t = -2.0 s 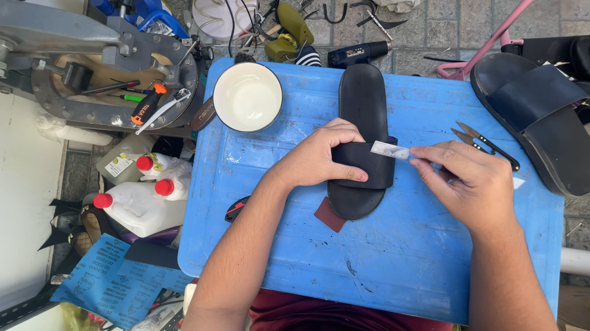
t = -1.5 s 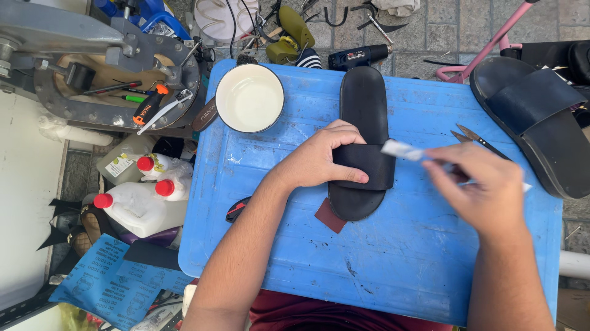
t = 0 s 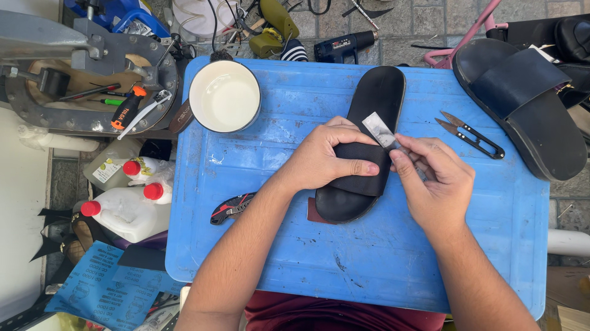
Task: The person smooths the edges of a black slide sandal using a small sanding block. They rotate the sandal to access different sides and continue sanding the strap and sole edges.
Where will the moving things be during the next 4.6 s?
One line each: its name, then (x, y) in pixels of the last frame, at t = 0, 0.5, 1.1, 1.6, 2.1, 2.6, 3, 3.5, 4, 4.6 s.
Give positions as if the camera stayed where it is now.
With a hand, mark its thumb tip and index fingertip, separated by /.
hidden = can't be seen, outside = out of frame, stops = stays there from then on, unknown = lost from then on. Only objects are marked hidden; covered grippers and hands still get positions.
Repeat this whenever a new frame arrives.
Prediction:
black slide sandal: (363, 148) (362, 149) (360, 149) (361, 144) (363, 142) (360, 136) (344, 134) (341, 150) (367, 149) (361, 138)
metal ruler: (393, 144) (391, 144) (389, 144) (405, 139) (442, 140) (451, 139) (476, 141) (427, 180) (463, 212) (463, 212)
left hand: (373, 176)/(376, 150) (372, 176)/(375, 150) (372, 177)/(373, 150) (365, 155)/(373, 145) (353, 141)/(362, 137) (354, 139)/(358, 132) (346, 108)/(353, 85) (359, 200)/(338, 129) (360, 207)/(368, 153) (311, 218)/(316, 191)
right hand: (394, 153)/(397, 137) (393, 152)/(397, 137) (391, 151)/(396, 136) (412, 148)/(415, 135) (443, 146)/(444, 145) (454, 144)/(453, 138) (453, 137)/(461, 143) (408, 179)/(405, 140) (364, 198)/(379, 150) (370, 180)/(386, 134)

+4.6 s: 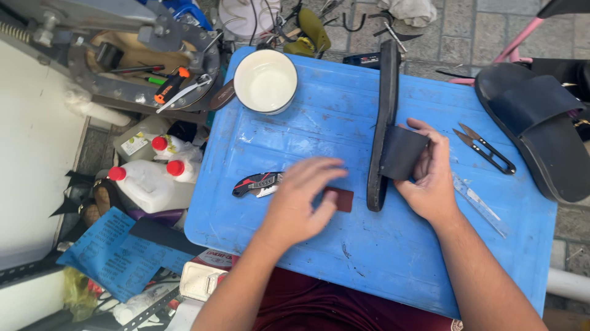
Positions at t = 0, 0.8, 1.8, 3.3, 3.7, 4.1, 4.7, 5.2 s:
black slide sandal: (388, 133) (382, 126) (362, 106) (385, 106) (392, 104) stops
small reddish-brown sanding block: (339, 200) (339, 200) (390, 218) (418, 160) (421, 156) (423, 166) (425, 161) (428, 171)
left hand: (333, 196)/(343, 170) (399, 173)/(404, 135) (377, 89)/(373, 90) (391, 107)/(405, 107) (399, 108)/(412, 105) (397, 107)/(412, 105) (400, 109)/(409, 101) (398, 107)/(398, 74)
right hand: (390, 174)/(413, 131) (411, 180)/(427, 127) (399, 215)/(400, 206) (410, 149)/(417, 138) (415, 147)/(420, 132) (416, 152)/(420, 143) (416, 143)/(420, 135) (414, 152)/(420, 143)

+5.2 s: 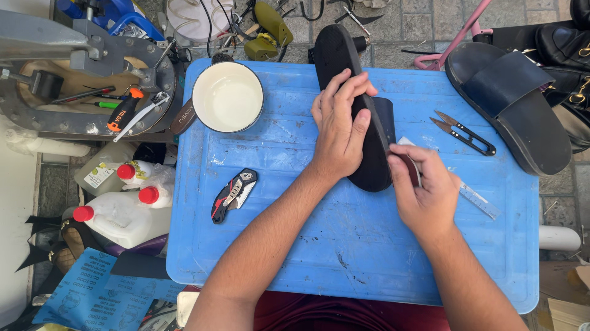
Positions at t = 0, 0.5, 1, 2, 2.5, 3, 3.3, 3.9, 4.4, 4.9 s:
black slide sandal: (360, 109) (364, 108) (365, 109) (364, 111) (365, 109) (364, 109) (364, 110) (363, 110) (363, 120) (365, 124)
small reddish-brown sanding block: (407, 169) (405, 178) (435, 160) (402, 165) (405, 159) (402, 157) (399, 139) (414, 173) (393, 181) (391, 182)
left hand: (368, 111)/(363, 76) (373, 115)/(370, 84) (371, 121)/(380, 109) (374, 119)/(370, 115) (375, 119)/(374, 108) (373, 118)/(371, 105) (374, 124)/(370, 111) (370, 119)/(369, 103) (371, 138)/(371, 103) (374, 143)/(385, 107)
right hand: (391, 156)/(396, 147) (393, 173)/(400, 161) (427, 159)/(445, 135) (393, 161)/(393, 158) (395, 156)/(394, 150) (393, 154)/(391, 151) (388, 134)/(389, 135) (409, 167)/(407, 169) (391, 177)/(383, 176) (382, 172)/(378, 180)

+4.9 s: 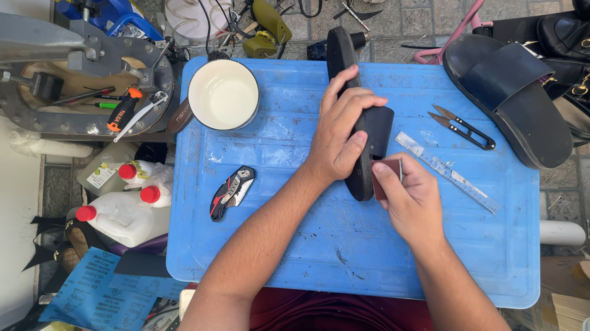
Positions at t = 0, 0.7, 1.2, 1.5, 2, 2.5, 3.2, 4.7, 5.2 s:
black slide sandal: (360, 118) (358, 120) (347, 111) (342, 103) (347, 103) stops
small reddish-brown sanding block: (388, 176) (389, 173) (378, 168) (380, 152) (380, 169) (382, 164) (379, 146) (388, 173) (409, 162)
left hand: (368, 135)/(380, 100) (366, 139)/(366, 93) (361, 148)/(351, 105) (374, 180)/(359, 102) (371, 169)/(358, 107) (368, 168)/(360, 109) (364, 168)/(363, 111) (377, 169)/(352, 104) (347, 105)/(342, 94)
right hand: (378, 165)/(375, 174) (375, 166)/(374, 174) (368, 160)/(365, 165) (369, 144)/(365, 149) (367, 159)/(364, 166) (369, 154)/(367, 162) (368, 139)/(366, 144) (375, 166)/(375, 174) (404, 168)/(409, 153)

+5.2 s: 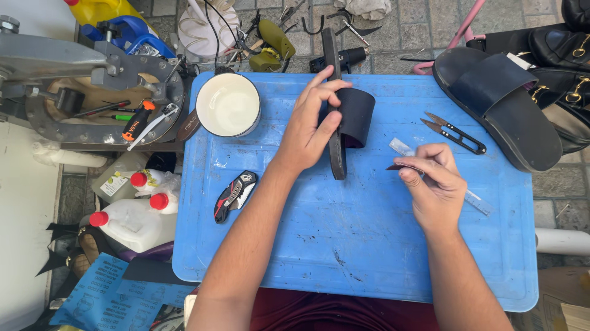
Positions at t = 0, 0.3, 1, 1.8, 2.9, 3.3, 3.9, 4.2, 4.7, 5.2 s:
black slide sandal: (341, 109) (341, 117) (338, 123) (335, 118) stops
small reddish-brown sanding block: (402, 167) (417, 163) (388, 184) (379, 159) (377, 160) (380, 171) (381, 176) (373, 155) (370, 149) (372, 154)
left hand: (341, 114)/(336, 104) (355, 121)/(344, 103) (343, 121)/(337, 103) (340, 121)/(338, 97) (340, 121)/(336, 95) (339, 121)/(336, 95) (341, 122)/(340, 97) stops
right hand: (397, 173)/(402, 159) (422, 174)/(417, 159) (381, 183)/(379, 177) (366, 156)/(368, 159) (363, 152)/(369, 160) (367, 167)/(368, 177) (369, 168)/(368, 176) (362, 150)/(364, 160) (359, 145)/(361, 154) (359, 149)/(363, 159)

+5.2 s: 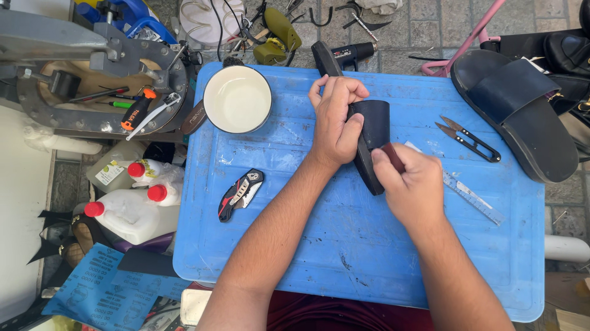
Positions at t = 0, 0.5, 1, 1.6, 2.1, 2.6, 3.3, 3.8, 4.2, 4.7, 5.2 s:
small reddish-brown sanding block: (390, 158) (391, 160) (395, 176) (392, 164) (393, 174) (392, 172) (388, 162) (386, 164) (384, 160) (422, 204) (411, 190)
left hand: (362, 122)/(363, 93) (361, 122)/(362, 96) (359, 123)/(362, 97) (361, 124)/(363, 97) (360, 122)/(362, 97) (361, 122)/(363, 97) (362, 124)/(365, 100) (359, 124)/(361, 100) (360, 125)/(360, 99) (361, 123)/(363, 105) (365, 197)/(393, 135)
right hand: (377, 153)/(380, 163) (375, 153)/(379, 165) (381, 166)/(382, 175) (379, 158)/(380, 168) (380, 165)/(380, 174) (379, 165)/(380, 179) (374, 157)/(385, 173) (372, 159)/(373, 173) (370, 154)/(375, 169) (417, 199)/(411, 205) (407, 193)/(404, 185)

